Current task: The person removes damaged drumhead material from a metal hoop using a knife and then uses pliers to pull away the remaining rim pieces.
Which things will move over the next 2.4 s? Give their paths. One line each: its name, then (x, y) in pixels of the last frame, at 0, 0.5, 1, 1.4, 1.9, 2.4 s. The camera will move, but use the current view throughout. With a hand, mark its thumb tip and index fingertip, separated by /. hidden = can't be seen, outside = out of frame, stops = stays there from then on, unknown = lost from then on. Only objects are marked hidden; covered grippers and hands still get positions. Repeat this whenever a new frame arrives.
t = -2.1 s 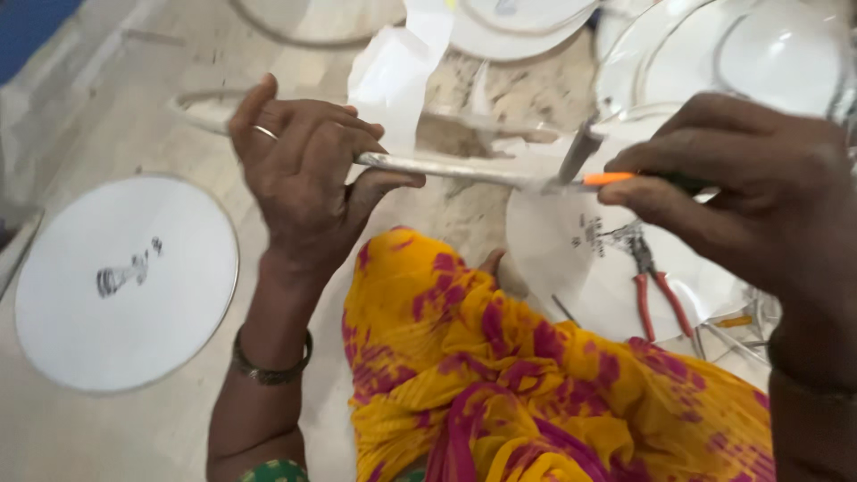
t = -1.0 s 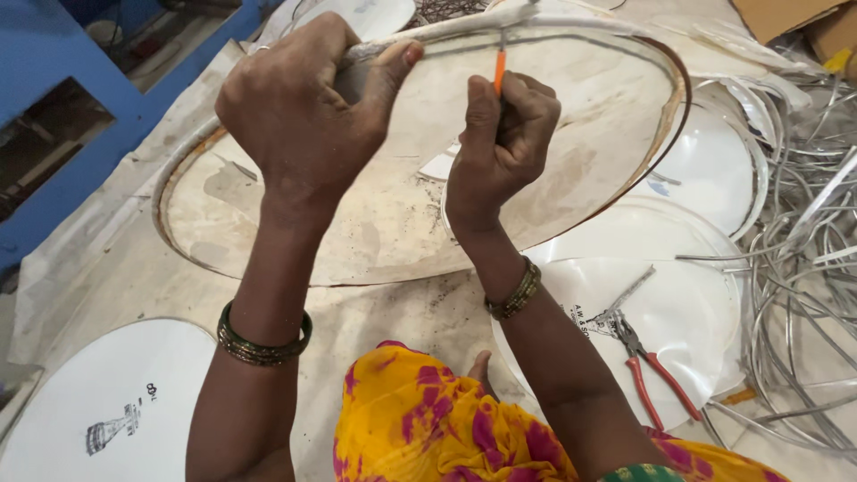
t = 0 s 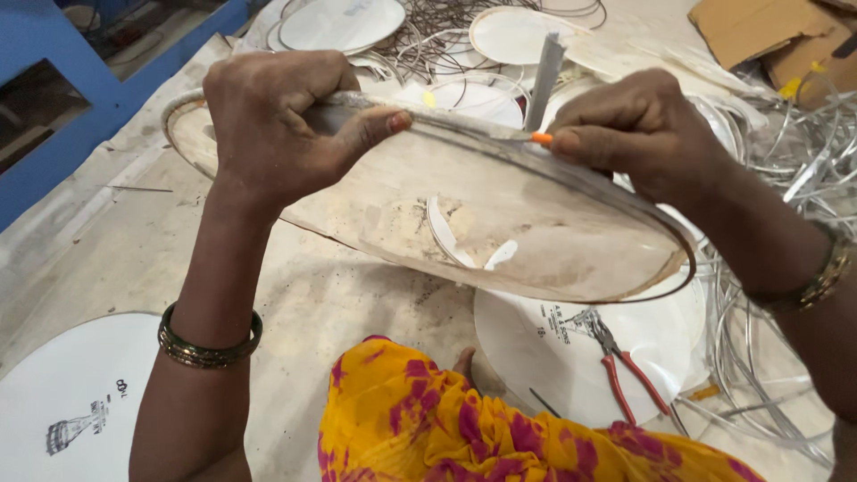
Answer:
torn drumhead with metal hoop: (431, 194) (433, 212) (400, 163) (383, 155) (386, 155) (407, 162)
green and orange screwdriver-like knife: (552, 141) (558, 185) (528, 49) (512, 50) (462, 82) (568, 30)
left hand: (406, 123)/(327, 127) (410, 155)/(311, 134) (403, 77)/(318, 80) (380, 33)/(290, 51) (371, 31)/(274, 55) (386, 54)/(302, 51)
right hand: (570, 144)/(563, 173) (575, 159)/(583, 199) (537, 50)/(538, 47) (494, 34)/(506, 44) (442, 73)/(458, 53) (568, 71)/(599, 52)

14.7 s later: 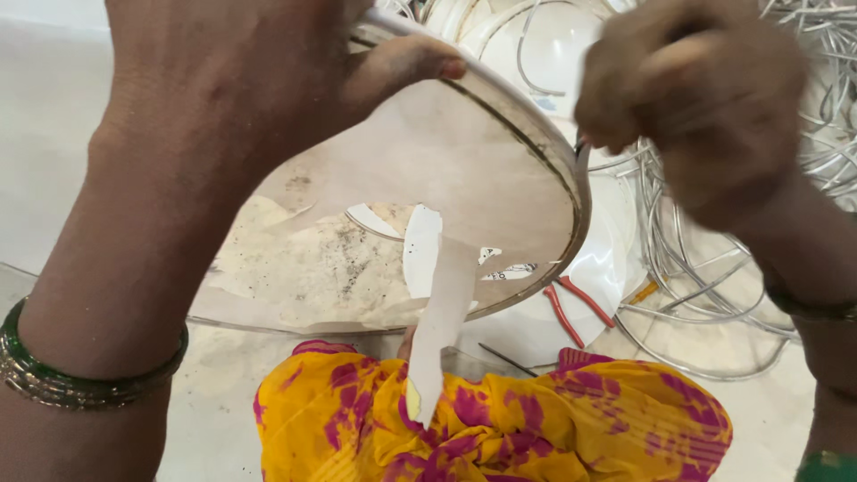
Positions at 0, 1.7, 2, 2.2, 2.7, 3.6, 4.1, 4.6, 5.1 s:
torn drumhead with metal hoop: (335, 181) hidden hidden hidden (234, 186) (261, 380) (274, 409) (293, 404) (276, 407)
green and orange screwdriver-like knife: (589, 139) (587, 42) (586, 55) (617, 111) (704, 185) (450, 354) (507, 416) (333, 477) outside
right hand: (693, 52)/(637, 92) (641, 66)/(646, 52) (629, 78)/(627, 71) (651, 105)/(649, 100) (734, 182)/(726, 194) (473, 362)/(458, 330) (548, 428)/(503, 405) outside outside

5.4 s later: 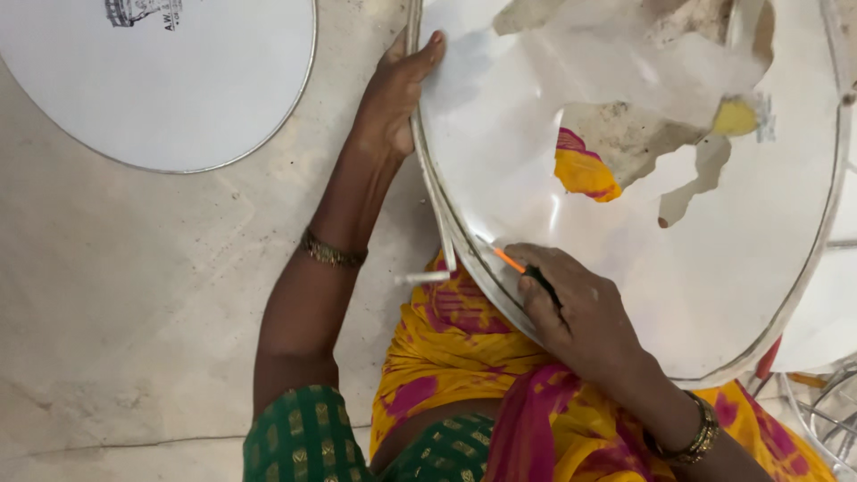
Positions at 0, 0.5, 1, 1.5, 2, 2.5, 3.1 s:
torn drumhead with metal hoop: (629, 154) (640, 141) (637, 140) (608, 130) (634, 149) (619, 160) (621, 171)
green and orange screwdriver-like knife: (525, 270) (523, 260) (522, 250) (523, 257) (519, 271) (506, 273) hidden
left hand: (444, 35)/(449, 23) (406, 61)/(423, 25) (425, 80)/(424, 60) (592, 217)/(594, 182) (489, 96)/(460, 26) (401, 81)/(417, 70) (417, 102)/(438, 91)
right hand: (526, 281)/(514, 251) (506, 267)/(498, 234) (509, 260)/(513, 240) (505, 268)/(507, 242) (509, 280)/(505, 246) (507, 285)/(501, 256) (507, 323)/(506, 295)

